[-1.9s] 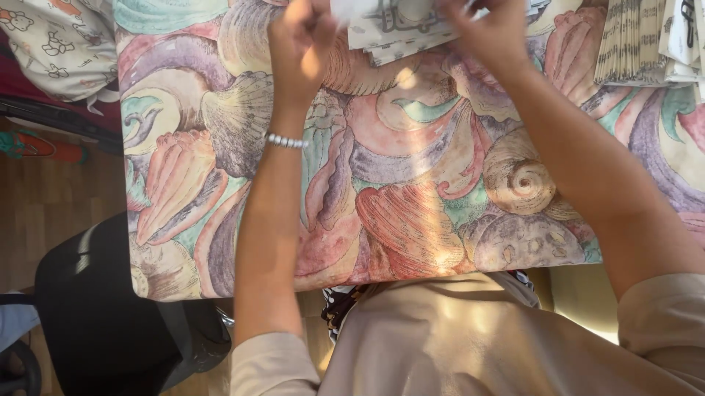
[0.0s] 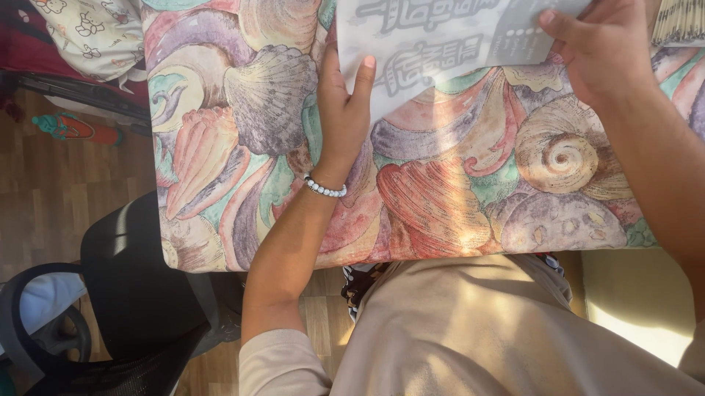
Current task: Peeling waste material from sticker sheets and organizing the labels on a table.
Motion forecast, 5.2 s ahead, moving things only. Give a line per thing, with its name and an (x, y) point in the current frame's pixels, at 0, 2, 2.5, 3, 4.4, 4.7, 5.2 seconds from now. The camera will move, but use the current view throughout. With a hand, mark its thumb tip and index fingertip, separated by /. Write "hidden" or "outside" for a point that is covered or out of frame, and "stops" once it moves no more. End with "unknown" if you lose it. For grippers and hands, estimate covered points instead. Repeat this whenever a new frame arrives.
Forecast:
white sticker sheet with gray printed logos: (446, 38) (457, 26) (487, 111) (468, 145) (466, 147) (468, 148) (465, 153)
left hand: (367, 56)/(357, 39) (372, 64)/(378, 63) (388, 148)/(392, 133) (395, 90)/(399, 81) (383, 91)/(386, 94) (381, 91)/(386, 94) (386, 104)/(396, 97)

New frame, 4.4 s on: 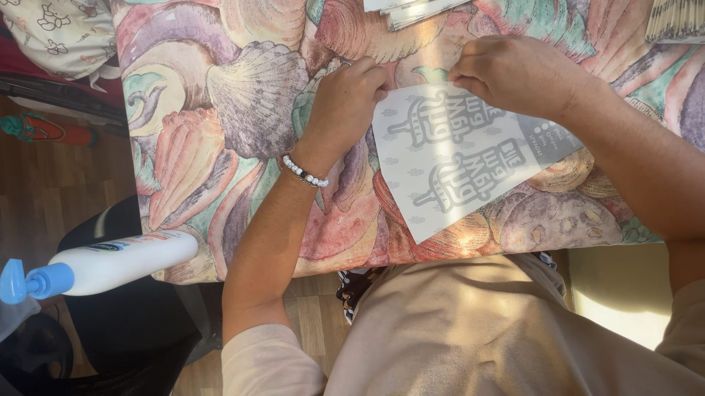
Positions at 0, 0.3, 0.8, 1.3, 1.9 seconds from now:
left hand: (381, 90)/(384, 94) (380, 91)/(385, 94) (385, 105)/(395, 97) (384, 100)/(385, 104) (402, 121)/(411, 97)
right hand: (458, 82)/(456, 80) (464, 82)/(447, 79) (474, 91)/(431, 88) (467, 87)/(414, 87) (467, 89)/(418, 92)

